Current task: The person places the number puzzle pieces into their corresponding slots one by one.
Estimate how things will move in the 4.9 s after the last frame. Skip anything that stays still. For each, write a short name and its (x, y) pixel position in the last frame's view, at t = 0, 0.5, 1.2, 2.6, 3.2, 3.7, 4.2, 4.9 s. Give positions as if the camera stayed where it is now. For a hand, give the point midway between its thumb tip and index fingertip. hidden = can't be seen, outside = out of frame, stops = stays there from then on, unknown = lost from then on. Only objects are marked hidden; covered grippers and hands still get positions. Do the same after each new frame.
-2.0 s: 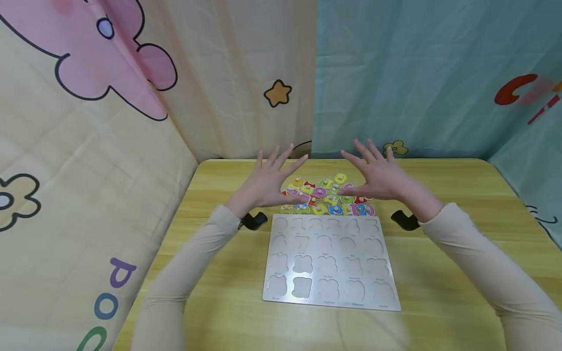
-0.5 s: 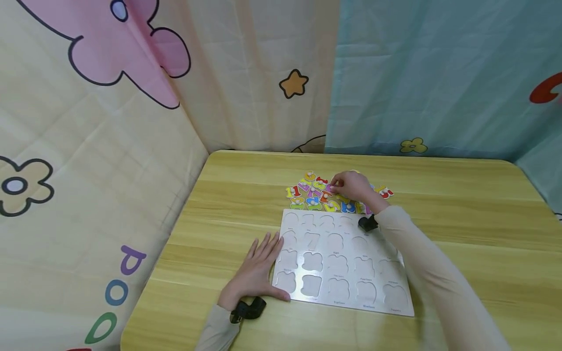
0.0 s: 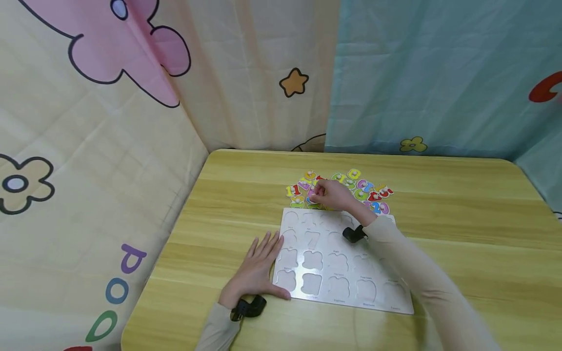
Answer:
pink number 0 puzzle piece: (313, 197) (293, 213) (291, 217) stops
right hand: (312, 198) (291, 215) (288, 219) (293, 212) (339, 182) (321, 182) (323, 190) (326, 195)

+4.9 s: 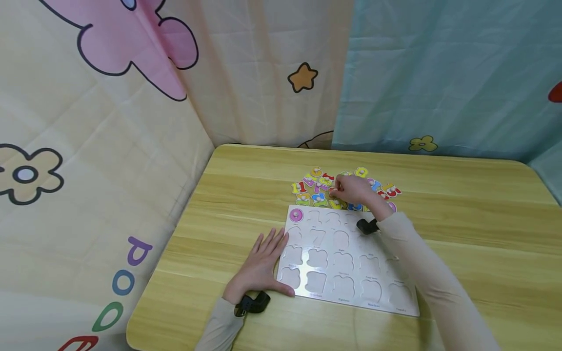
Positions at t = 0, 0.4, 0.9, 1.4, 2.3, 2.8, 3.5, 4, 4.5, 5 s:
orange number 1 puzzle piece: (333, 194) (324, 207) (313, 218) stops
blue number 2 puzzle piece: (355, 207) (355, 207) (355, 207) (355, 207) (355, 207) (355, 207) (355, 207) (354, 205) (347, 206) (332, 216)
right hand: (333, 194) (325, 206) (312, 217) (310, 219) (311, 220) (314, 210) (349, 190) (354, 206) (349, 207) (331, 219)

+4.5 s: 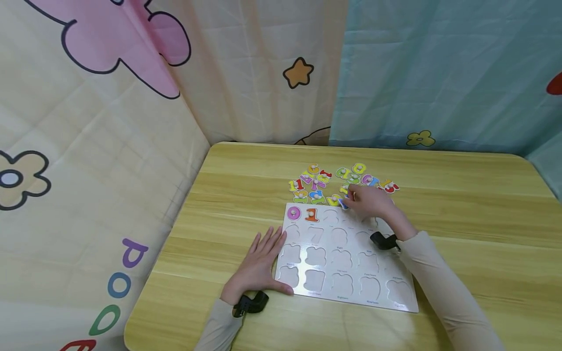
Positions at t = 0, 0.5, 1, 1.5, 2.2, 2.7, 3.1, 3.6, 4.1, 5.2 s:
blue number 2 puzzle piece: (344, 204) (329, 214) stops
green number 3 puzzle piece: (354, 179) (354, 179) (354, 179) (354, 179) (354, 179) (353, 178) (352, 178) (360, 191) (351, 217) (349, 216)
right hand: (346, 205) (329, 217) (329, 217) (330, 218) (356, 174) (355, 178) (354, 179) (360, 191) (351, 217) (347, 219)

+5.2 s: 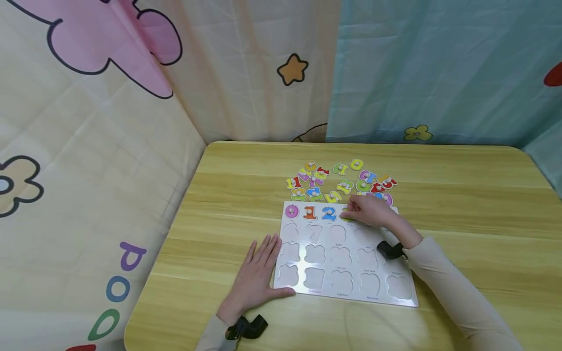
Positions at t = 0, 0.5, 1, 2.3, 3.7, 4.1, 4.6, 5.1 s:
red number 4 puzzle piece: (378, 187) (378, 187) hidden (372, 200) (368, 214) stops
right hand: (346, 216) (346, 216) (354, 204) (371, 208) (367, 219) (367, 219) (356, 208) (330, 198)

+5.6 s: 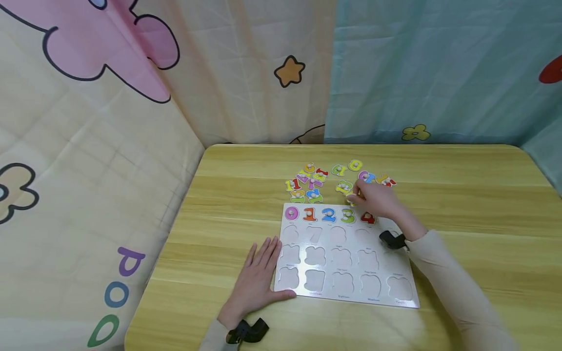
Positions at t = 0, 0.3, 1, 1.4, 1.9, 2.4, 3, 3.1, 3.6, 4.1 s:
yellow number 5 puzzle piece: (351, 201) (374, 209) (386, 216) stops
green number 6 puzzle piece: (361, 186) (361, 186) (361, 186) (361, 186) (361, 186) (360, 187) (359, 184) (351, 189) (299, 235) (289, 233)
right hand: (352, 199) (375, 209) (386, 219) (386, 219) (381, 214) (363, 189) (357, 186) (350, 191) (298, 237) (287, 234)

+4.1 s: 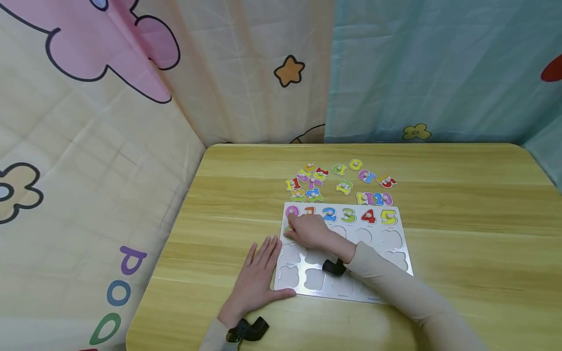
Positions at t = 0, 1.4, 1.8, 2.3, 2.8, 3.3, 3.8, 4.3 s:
pink number 7 puzzle piece: (315, 183) (315, 183) (313, 183) (314, 182) (317, 186) (315, 225) (313, 232) (313, 233)
right hand: (287, 233) (290, 229) (307, 184) (311, 183) (314, 185) (316, 220) (315, 233) (314, 234)

